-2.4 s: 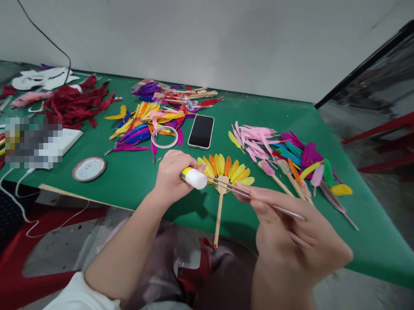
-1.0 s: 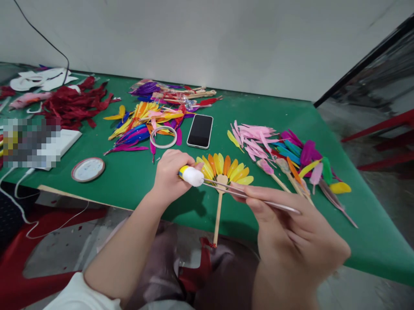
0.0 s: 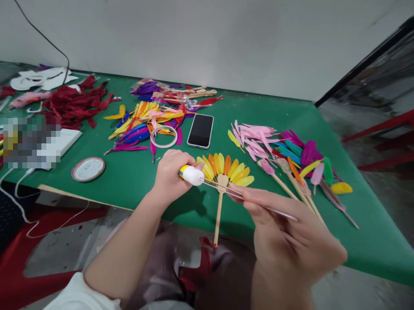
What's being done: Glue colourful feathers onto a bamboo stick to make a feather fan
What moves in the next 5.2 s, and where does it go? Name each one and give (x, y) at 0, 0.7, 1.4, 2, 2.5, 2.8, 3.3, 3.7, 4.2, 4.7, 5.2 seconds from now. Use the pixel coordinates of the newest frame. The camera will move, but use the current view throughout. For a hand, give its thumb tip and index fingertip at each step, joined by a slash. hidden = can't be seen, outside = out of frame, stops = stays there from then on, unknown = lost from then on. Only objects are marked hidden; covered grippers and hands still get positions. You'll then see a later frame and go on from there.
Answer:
right hand: (245, 196)/(243, 189) (251, 193)/(250, 188) (245, 198)/(245, 190) (253, 194)/(253, 189) (254, 192)/(253, 186) (249, 195)/(250, 190) (249, 194)/(248, 189) (250, 196)/(251, 188) (246, 195)/(245, 190) (247, 196)/(250, 190) (248, 199)/(254, 191)

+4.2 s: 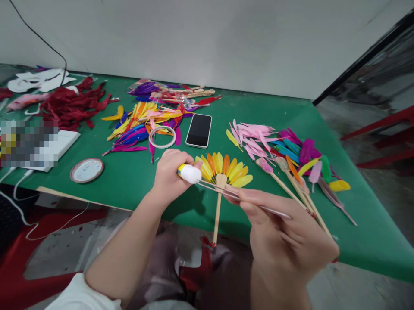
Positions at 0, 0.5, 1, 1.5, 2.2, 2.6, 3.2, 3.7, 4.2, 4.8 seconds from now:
metal tweezers: (243, 199) (248, 196) (252, 198) (254, 197) (249, 198) (248, 197) (252, 198) (248, 203) (253, 198) (251, 202)
right hand: (244, 194)/(243, 189) (245, 195)/(248, 189) (246, 197)/(252, 189) (250, 196)/(256, 189) (243, 200)/(249, 191) (246, 198)/(249, 191) (248, 200)/(248, 191) (246, 202)/(248, 194) (248, 199)/(250, 192) (246, 202)/(249, 194)

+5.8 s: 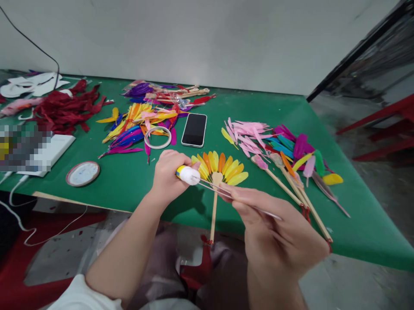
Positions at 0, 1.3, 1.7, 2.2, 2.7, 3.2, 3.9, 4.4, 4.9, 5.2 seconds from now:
metal tweezers: (237, 197) (241, 192) (240, 192) (239, 194) (238, 195) (240, 193) (240, 195) (241, 194) (241, 189) (244, 190)
left hand: (197, 165)/(188, 171) (197, 166)/(189, 172) (199, 166)/(189, 172) (197, 164)/(187, 172) (197, 165)/(188, 172) (196, 165)/(188, 172) (198, 165)/(189, 172) (198, 165)/(188, 172) (200, 166)/(190, 173) (203, 171)/(195, 174)
right hand: (233, 201)/(234, 192) (239, 194)/(242, 186) (232, 197)/(239, 188) (235, 194)/(239, 187) (234, 196)/(237, 187) (239, 192)/(240, 185) (238, 194)/(239, 188) (240, 192)/(241, 185) (238, 189)/(242, 183) (241, 190)/(247, 183)

